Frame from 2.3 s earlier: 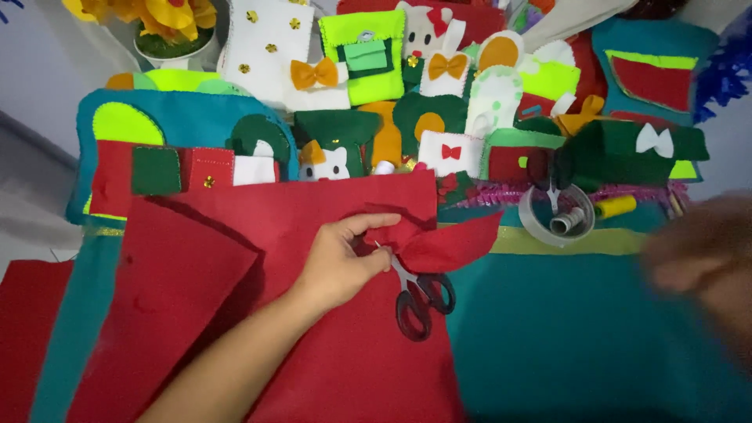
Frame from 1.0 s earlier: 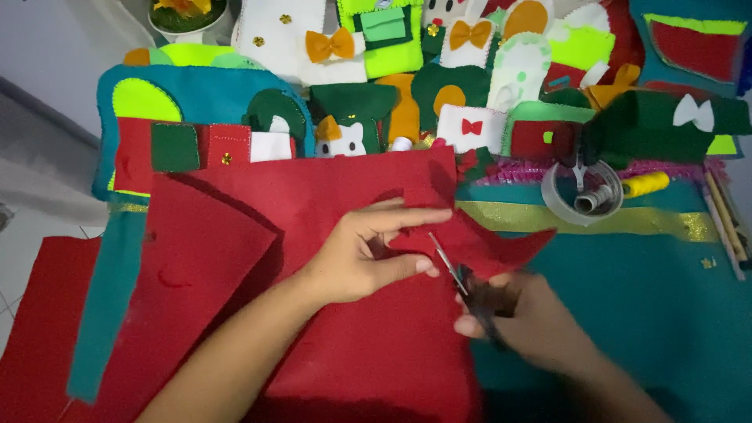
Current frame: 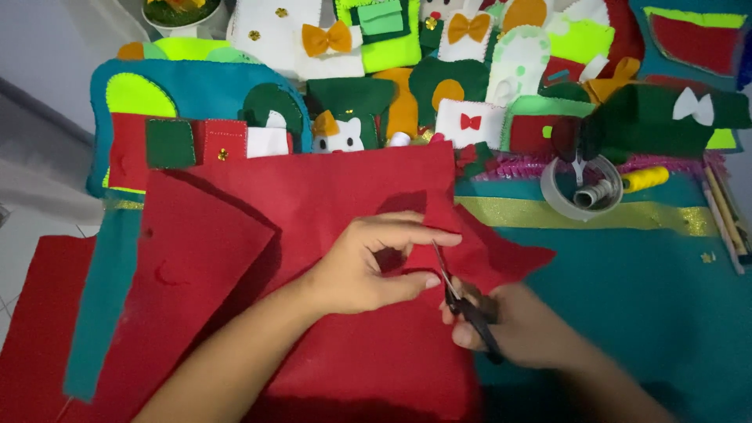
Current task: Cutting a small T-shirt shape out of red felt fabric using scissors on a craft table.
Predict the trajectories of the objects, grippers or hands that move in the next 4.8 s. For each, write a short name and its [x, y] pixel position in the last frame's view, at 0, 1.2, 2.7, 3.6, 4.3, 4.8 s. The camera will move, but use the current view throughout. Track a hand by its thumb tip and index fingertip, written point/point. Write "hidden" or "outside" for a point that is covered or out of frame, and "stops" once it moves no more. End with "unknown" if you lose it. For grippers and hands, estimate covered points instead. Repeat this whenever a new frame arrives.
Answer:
black-handled scissors: [462, 303] [472, 308] [473, 310] [482, 304] [554, 251] [488, 274]
red felt scrap: [484, 251] [481, 254] [478, 255] [473, 252] [464, 299] [464, 299]
small red felt wedge: hidden hidden [421, 284] [416, 284] [403, 208] [444, 201]
left hand: [440, 280]/[458, 236] [432, 291]/[459, 240] [434, 312]/[466, 243] [426, 312]/[462, 236] [400, 208]/[395, 187] [420, 238]/[426, 185]
right hand: [448, 329]/[448, 331] [466, 338]/[465, 336] [468, 341]/[471, 339] [483, 331]/[486, 333] [542, 286]/[542, 259] [525, 276]/[509, 265]

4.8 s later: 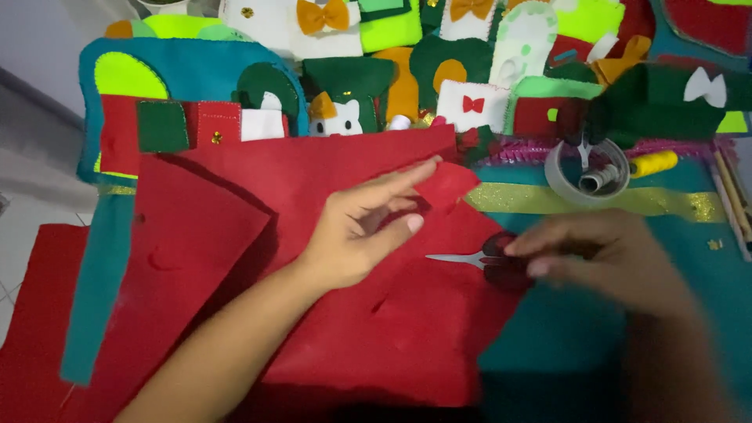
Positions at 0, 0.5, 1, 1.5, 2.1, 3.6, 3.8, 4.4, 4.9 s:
black-handled scissors: [491, 260] [495, 259] [495, 259] [509, 262] [575, 295] [577, 286] [580, 287] [622, 227] [583, 220]
red felt scrap: [464, 288] [464, 288] [464, 288] [464, 288] [464, 288] [405, 368] [427, 318] [420, 177] [440, 207]
small red felt wedge: [447, 184] [486, 211] [434, 188] [408, 163] [433, 197] [510, 195] stops
left hand: [421, 222]/[428, 166] [446, 261]/[460, 195] [415, 203]/[413, 161] [398, 185]/[353, 123] [420, 204]/[407, 207] [397, 360]/[449, 356] [418, 304]/[463, 278] [398, 202]/[413, 155] [421, 221]/[439, 185]
right hand: [529, 262]/[513, 250] [514, 203]/[502, 217] [508, 216]/[511, 191] [508, 280]/[499, 279] [554, 269]/[563, 247] [580, 232]/[586, 231] [592, 305]/[607, 300] [606, 249]/[613, 214] [556, 242]/[545, 212]

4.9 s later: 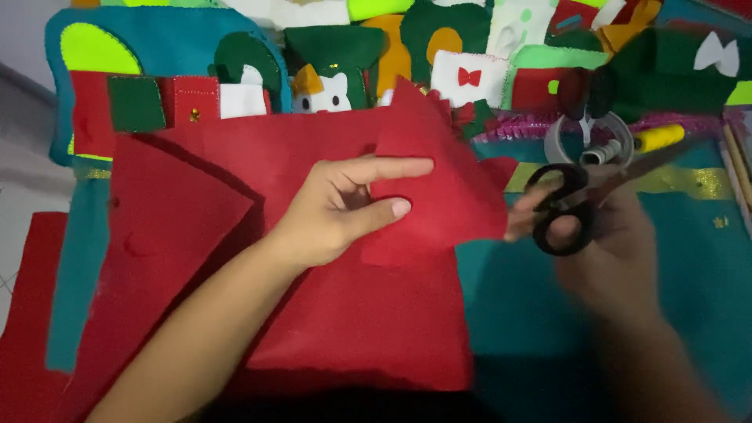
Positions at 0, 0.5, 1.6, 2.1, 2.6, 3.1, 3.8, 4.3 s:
black-handled scissors: [582, 200] [487, 255] [457, 281] [456, 298] [520, 246] [461, 283] [469, 271] [455, 281]
red felt scrap: [429, 188] [374, 101] [428, 144] [390, 140] [430, 160] [385, 128] [388, 132] [415, 182]
left hand: [408, 203]/[427, 164] [395, 188]/[361, 91] [415, 235]/[386, 151] [385, 222]/[390, 139] [415, 217]/[406, 145] [410, 209]/[328, 94] [409, 223]/[345, 136] [404, 227]/[392, 179]
right hand: [552, 224]/[541, 191] [481, 301]/[475, 275] [442, 339]/[434, 284] [447, 346]/[440, 312] [514, 270]/[488, 259] [461, 316]/[444, 306] [466, 288]/[431, 267] [437, 324]/[430, 292]

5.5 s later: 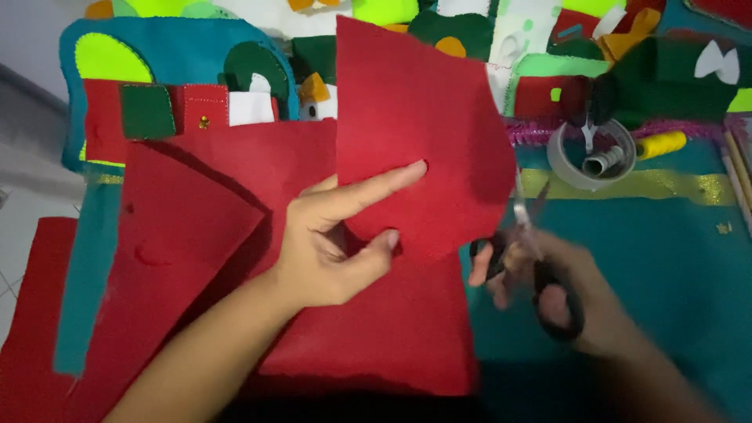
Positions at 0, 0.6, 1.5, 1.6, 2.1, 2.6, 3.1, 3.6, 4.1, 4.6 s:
black-handled scissors: [531, 253] [615, 205] [606, 204] [572, 225] [578, 221] [493, 289] [491, 285] [489, 279] [489, 276] [494, 287]
red felt scrap: [417, 147] [484, 224] [446, 235] [443, 234] [468, 217] [439, 146] [458, 182] [454, 175] [456, 175] [462, 189]
left hand: [395, 232]/[418, 171] [352, 192]/[389, 110] [397, 226]/[433, 194] [405, 225]/[435, 189] [433, 240]/[446, 187] [422, 230]/[377, 128] [441, 255]/[414, 161] [441, 248]/[406, 153] [440, 251]/[404, 152] [447, 263]/[417, 170]
right hand: [539, 283]/[494, 273] [553, 218]/[581, 188] [548, 227]/[573, 168] [519, 254]/[534, 199] [517, 234]/[553, 202] [485, 326]/[461, 301] [481, 320]/[460, 301] [470, 326]/[468, 290] [468, 324]/[479, 300] [486, 328]/[468, 303]

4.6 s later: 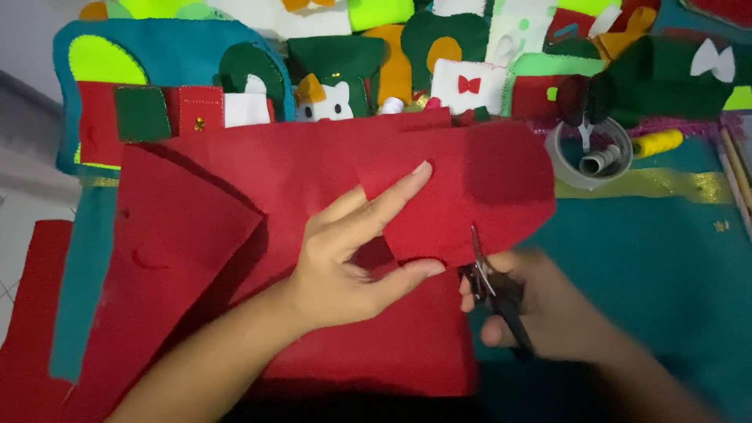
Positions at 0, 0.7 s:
right hand: [483, 329]/[466, 304] [476, 315]/[476, 299]

